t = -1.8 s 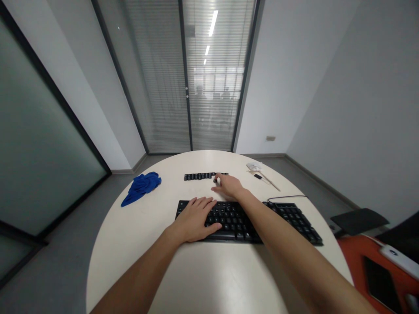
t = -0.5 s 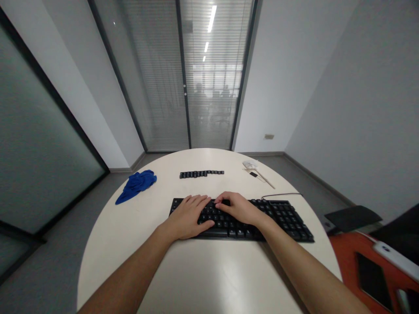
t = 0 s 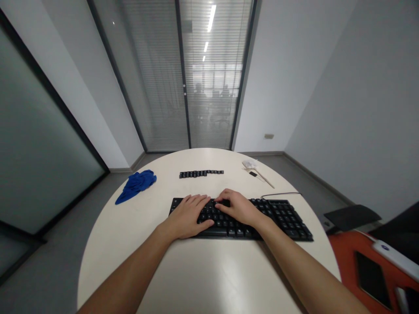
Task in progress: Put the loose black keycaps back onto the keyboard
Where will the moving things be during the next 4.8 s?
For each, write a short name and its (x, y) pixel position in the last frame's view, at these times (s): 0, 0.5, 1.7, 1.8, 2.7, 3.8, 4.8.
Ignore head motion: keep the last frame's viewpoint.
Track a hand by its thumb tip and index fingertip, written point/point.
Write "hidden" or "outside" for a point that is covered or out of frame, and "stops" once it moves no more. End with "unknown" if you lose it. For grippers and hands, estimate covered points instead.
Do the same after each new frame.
left hand: (213, 222)/(212, 200) (213, 222)/(213, 200) (213, 222)/(212, 200) (213, 222)/(213, 200) (213, 222)/(212, 200) (205, 175)/(207, 173) (206, 177)/(208, 179)

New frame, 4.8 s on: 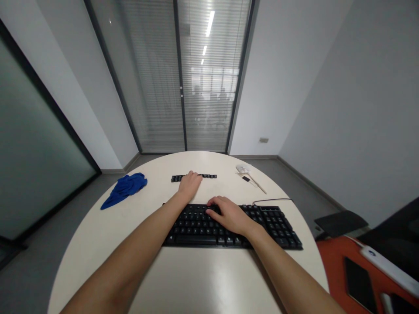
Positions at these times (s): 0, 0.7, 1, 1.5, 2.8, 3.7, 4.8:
black keycap: (199, 177) (200, 189) (200, 205) (203, 209) stops
left hand: (199, 181)/(200, 184) (200, 189)/(203, 188) (200, 205)/(203, 204) (202, 210)/(206, 210) (202, 212)/(206, 216) (200, 213)/(207, 208) (198, 206)/(196, 198)

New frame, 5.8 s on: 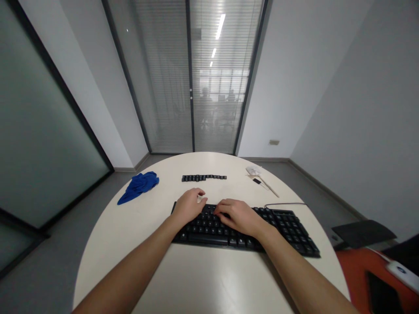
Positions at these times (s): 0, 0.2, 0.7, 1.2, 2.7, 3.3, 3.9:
black keycap: (204, 179) (204, 179) (204, 178) (210, 182) (209, 209) (207, 211) (207, 212)
left hand: (205, 198)/(204, 195) (202, 187)/(204, 183) (203, 181)/(204, 178) (209, 185)/(210, 186) (205, 212)/(210, 210) (204, 211)/(207, 212) (205, 216)/(207, 218)
right hand: (220, 215)/(214, 216) (219, 214)/(214, 214) (221, 214)/(215, 214) (220, 214)/(215, 214) (218, 215)/(213, 215) (218, 216)/(206, 214) (216, 216)/(208, 216)

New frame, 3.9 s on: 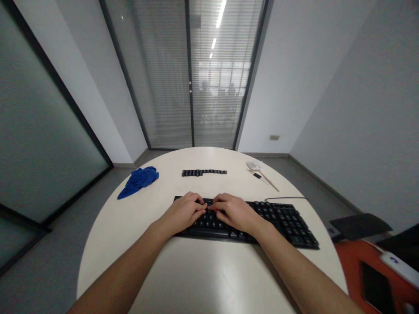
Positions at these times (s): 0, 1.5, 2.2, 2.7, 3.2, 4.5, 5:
black keycap: (201, 174) (208, 179) (206, 193) (203, 198) (202, 203) stops
left hand: (205, 211)/(208, 212) (207, 180)/(208, 180) (204, 194)/(207, 192) (202, 200)/(205, 195) (199, 205)/(204, 202) (200, 206)/(207, 205) (200, 205)/(202, 207)
right hand: (217, 211)/(208, 210) (217, 210)/(209, 210) (216, 206)/(207, 196) (217, 209)/(204, 201) (216, 209)/(206, 205) stops

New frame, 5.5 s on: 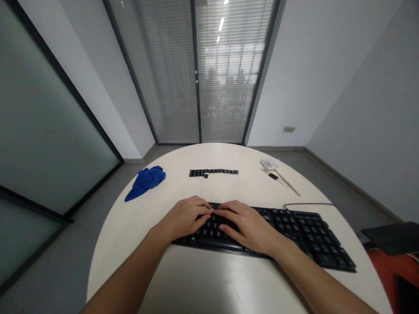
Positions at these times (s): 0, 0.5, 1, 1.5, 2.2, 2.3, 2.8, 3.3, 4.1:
black keycap: (206, 175) (206, 175) (206, 175) (206, 175) (207, 177) (207, 178) (217, 199) (218, 211) (220, 214)
black keyboard: (259, 231) (259, 234) (259, 234) (269, 235) (276, 239) stops
left hand: (210, 215)/(214, 216) (209, 213)/(213, 216) (209, 214)/(211, 219) (208, 195)/(211, 194) (205, 179)/(210, 179) (206, 180)/(210, 181) (214, 200)/(219, 198) (215, 212)/(219, 210) (217, 214)/(223, 214)
right hand: (221, 227)/(213, 214) (219, 231)/(211, 215) (218, 232)/(211, 216) (227, 225)/(218, 218) (234, 223)/(228, 222) stops

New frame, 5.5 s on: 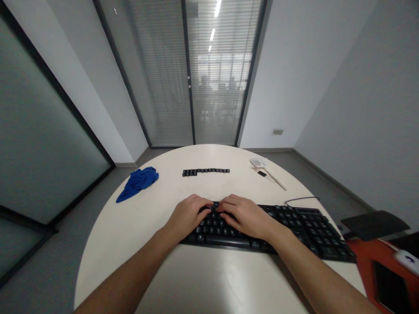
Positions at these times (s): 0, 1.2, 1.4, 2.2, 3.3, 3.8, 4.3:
black keycap: (195, 174) (195, 174) (195, 174) (196, 174) (204, 200) (206, 207) (206, 208)
left hand: (208, 209)/(213, 207) (203, 212)/(213, 205) (204, 205)/(211, 204) (195, 176)/(197, 173) (203, 204)/(206, 201) (205, 209)/(208, 208) (204, 208)/(207, 208)

